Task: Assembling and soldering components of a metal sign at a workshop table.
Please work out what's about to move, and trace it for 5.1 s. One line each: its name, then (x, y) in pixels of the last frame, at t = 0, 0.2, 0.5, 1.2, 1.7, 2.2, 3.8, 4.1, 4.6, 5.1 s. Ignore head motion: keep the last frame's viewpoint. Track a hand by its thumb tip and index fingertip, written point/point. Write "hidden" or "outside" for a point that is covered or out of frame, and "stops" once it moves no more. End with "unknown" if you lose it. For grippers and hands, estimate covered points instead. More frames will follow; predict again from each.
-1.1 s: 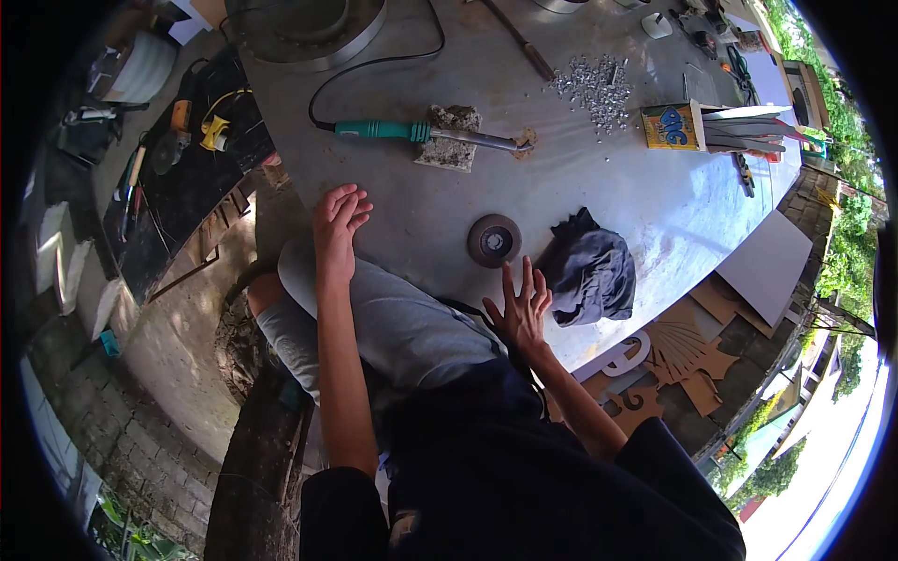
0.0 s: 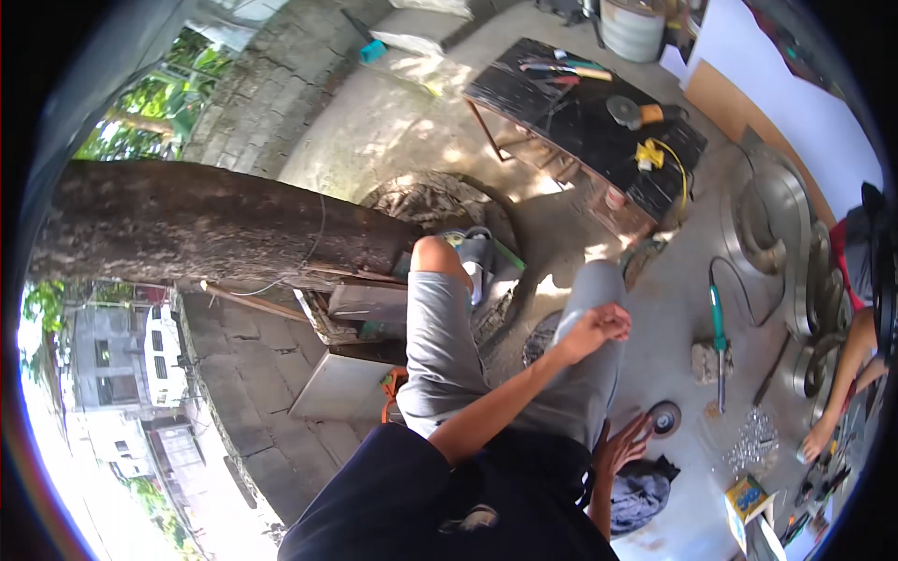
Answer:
round brown flap disc: (664, 418) (664, 418) (664, 418) (651, 411) (635, 412) (640, 400) (631, 397) stops
left hand: (618, 323)/(623, 321) (616, 320)/(620, 319) (610, 321)/(615, 318) (589, 303)/(595, 302) (588, 302)/(594, 302) (589, 301)/(595, 302) (547, 462)/(573, 462) (487, 521)/(520, 536) outside (595, 546)/(591, 527)
right hand: (607, 420)/(644, 412) (606, 428)/(641, 423) (626, 426)/(656, 427) (607, 403)/(635, 403) (607, 405)/(634, 405) (601, 394)/(628, 391) (639, 468)/(646, 477) (629, 474)/(635, 481) (642, 472)/(647, 482) (642, 470)/(647, 479)

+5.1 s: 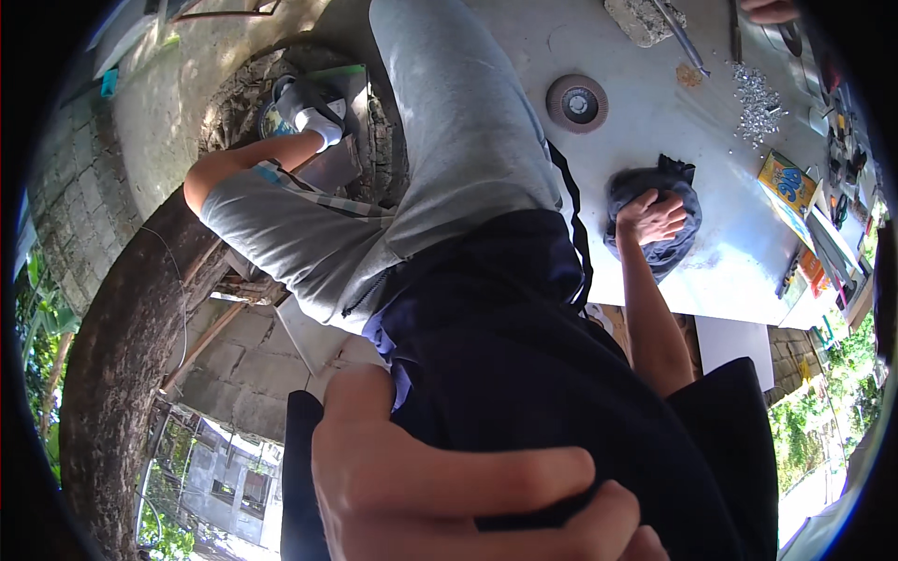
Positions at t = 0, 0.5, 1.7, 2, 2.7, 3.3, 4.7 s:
left hand: (629, 500)/(610, 455) (656, 441)/(668, 393) (568, 264)/(607, 280) (545, 177)/(584, 196) (529, 169)/(573, 185) (472, 183)/(490, 144) (326, 105)/(325, 104)

